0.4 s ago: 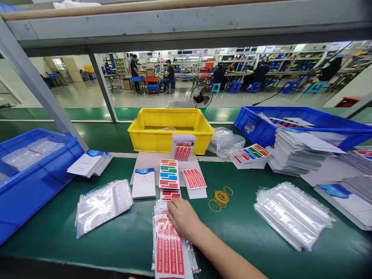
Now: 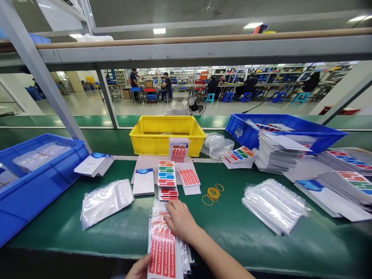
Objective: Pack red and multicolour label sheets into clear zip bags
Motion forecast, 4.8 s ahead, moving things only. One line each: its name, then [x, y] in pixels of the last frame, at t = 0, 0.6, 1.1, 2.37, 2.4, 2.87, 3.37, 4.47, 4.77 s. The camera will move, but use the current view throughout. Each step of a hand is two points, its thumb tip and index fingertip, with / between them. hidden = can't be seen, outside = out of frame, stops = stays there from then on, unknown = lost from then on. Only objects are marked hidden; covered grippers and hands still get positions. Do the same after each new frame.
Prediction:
stack of bagged label sheets: [167, 245] [164, 246] [166, 209] [179, 150] [179, 150] [178, 150] [178, 153] stops
right hand: [167, 216]/[165, 209] [172, 224]/[175, 197] [174, 218]/[183, 193] [184, 159]/[186, 153] [184, 159]/[186, 153] [181, 146]/[186, 139] [190, 150]/[195, 144] [189, 173]/[192, 166] [180, 184]/[178, 179]

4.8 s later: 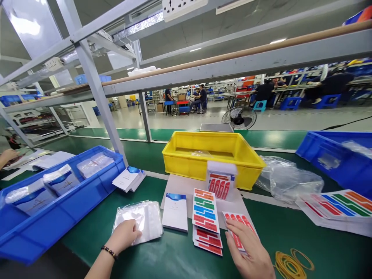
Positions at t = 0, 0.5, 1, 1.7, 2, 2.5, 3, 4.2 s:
clear zip bag: [139, 222] [140, 231] [140, 228] [183, 268] [193, 275] [185, 255] [183, 250] outside
left hand: [136, 232]/[134, 235] [136, 204]/[138, 209] [140, 199]/[138, 196] [178, 234]/[176, 242] [198, 249]/[196, 258] [206, 248]/[198, 263] [203, 252]/[200, 264] [201, 263]/[202, 271]
right hand: [227, 235]/[223, 226] [208, 253]/[202, 247] [205, 256]/[198, 252] [206, 262]/[196, 230] [208, 251]/[197, 241] [207, 257]/[208, 268] [210, 263]/[209, 270] [219, 271]/[225, 275]

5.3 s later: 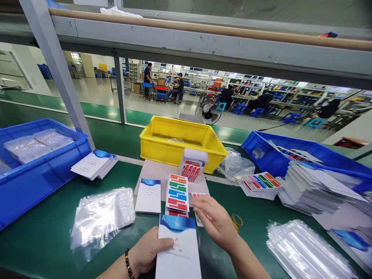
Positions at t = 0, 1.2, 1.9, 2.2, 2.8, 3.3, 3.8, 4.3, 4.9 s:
clear zip bag: hidden [220, 244] [220, 244] [220, 244] [220, 244] [220, 244] [220, 244] [201, 264] [194, 261]
white and blue booklet: [177, 246] [174, 247] [174, 246] [173, 245] [173, 242] [178, 247] [179, 250] [191, 216] [184, 239]
multicolour label sheet: [177, 192] [173, 245] [172, 244] [170, 244] [170, 263] [172, 271] [176, 274] [188, 215] [180, 241]
red label sheet: [201, 208] [202, 207] [203, 207] [203, 207] [174, 233] [177, 244] [178, 246] [188, 215] [182, 235]
left hand: [175, 244]/[184, 238] [177, 220]/[183, 229] [178, 221]/[179, 228] [177, 221]/[179, 227] [167, 214]/[173, 225] [181, 230]/[183, 236] [183, 235]/[185, 244] [181, 253]/[186, 264] [180, 234]/[179, 242]
right hand: [197, 211]/[187, 208] [208, 219]/[204, 210] [210, 219]/[206, 214] [211, 217]/[206, 214] [183, 255]/[175, 250] [199, 221]/[194, 219] [193, 225]/[192, 218] [208, 208]/[208, 207] [193, 220]/[189, 212]

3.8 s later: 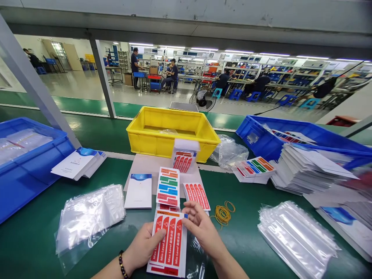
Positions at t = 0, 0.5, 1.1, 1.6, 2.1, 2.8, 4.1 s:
clear zip bag: [195, 260] [180, 264] [172, 260] [169, 258] [166, 260] [167, 265] [172, 256]
white and blue booklet: [169, 243] [182, 208] [175, 232] [170, 264] [167, 265] [168, 269] hidden
multicolour label sheet: [164, 267] [179, 207] [171, 235] hidden hidden hidden hidden
red label sheet: [167, 239] [178, 208] [172, 229] [168, 264] [165, 265] [166, 271] [170, 264]
clear zip bag: hidden hidden hidden hidden hidden [91, 225] [148, 250]
left hand: [169, 231]/[173, 238] [170, 247]/[175, 256] [168, 229]/[168, 236] [168, 226]/[164, 229] [168, 225]/[163, 232] [169, 232]/[168, 238] [153, 257]/[144, 267]
right hand: [180, 219]/[181, 211] [196, 200]/[197, 199] [181, 214]/[178, 205] [179, 232]/[171, 226] [173, 228]/[176, 235] [171, 231]/[173, 238] [160, 244]/[150, 225]

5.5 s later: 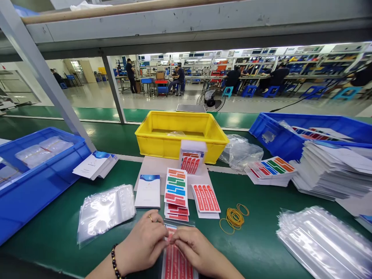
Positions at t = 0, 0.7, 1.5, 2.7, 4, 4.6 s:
clear zip bag: [171, 244] [160, 255] [200, 246] stops
white and blue booklet: [148, 191] [147, 192] [153, 235] [163, 239] [176, 230] [175, 230]
multicolour label sheet: [176, 187] [176, 187] [175, 183] [187, 193] [172, 232] [171, 232]
left hand: [165, 239]/[170, 246] [165, 235]/[163, 249] [153, 229]/[161, 225] [162, 231]/[169, 235] [173, 211]/[176, 216] [173, 211]/[175, 217]
right hand: [176, 240]/[172, 251] [148, 209]/[147, 206] [179, 198]/[175, 199] [224, 206]/[217, 199] [199, 207]/[206, 200] [204, 210]/[209, 207]

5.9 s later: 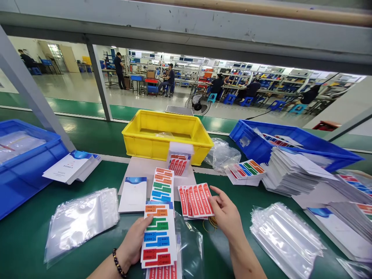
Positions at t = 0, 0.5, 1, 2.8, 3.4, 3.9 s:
clear zip bag: [189, 248] hidden hidden [166, 262] [164, 255] [162, 257]
white and blue booklet: [160, 234] [160, 233] [164, 240] hidden [165, 263] [162, 264]
multicolour label sheet: [157, 235] [158, 258] [161, 267] hidden hidden hidden
red label sheet: [201, 200] [159, 228] [161, 237] hidden [163, 263] [160, 264]
left hand: [157, 214]/[161, 219] [149, 209]/[158, 221] [163, 227]/[169, 231] [164, 230]/[165, 237] [164, 228]/[159, 231] [163, 227]/[159, 234]
right hand: [210, 196]/[209, 188] [167, 232]/[166, 237] [171, 219]/[177, 225] unknown

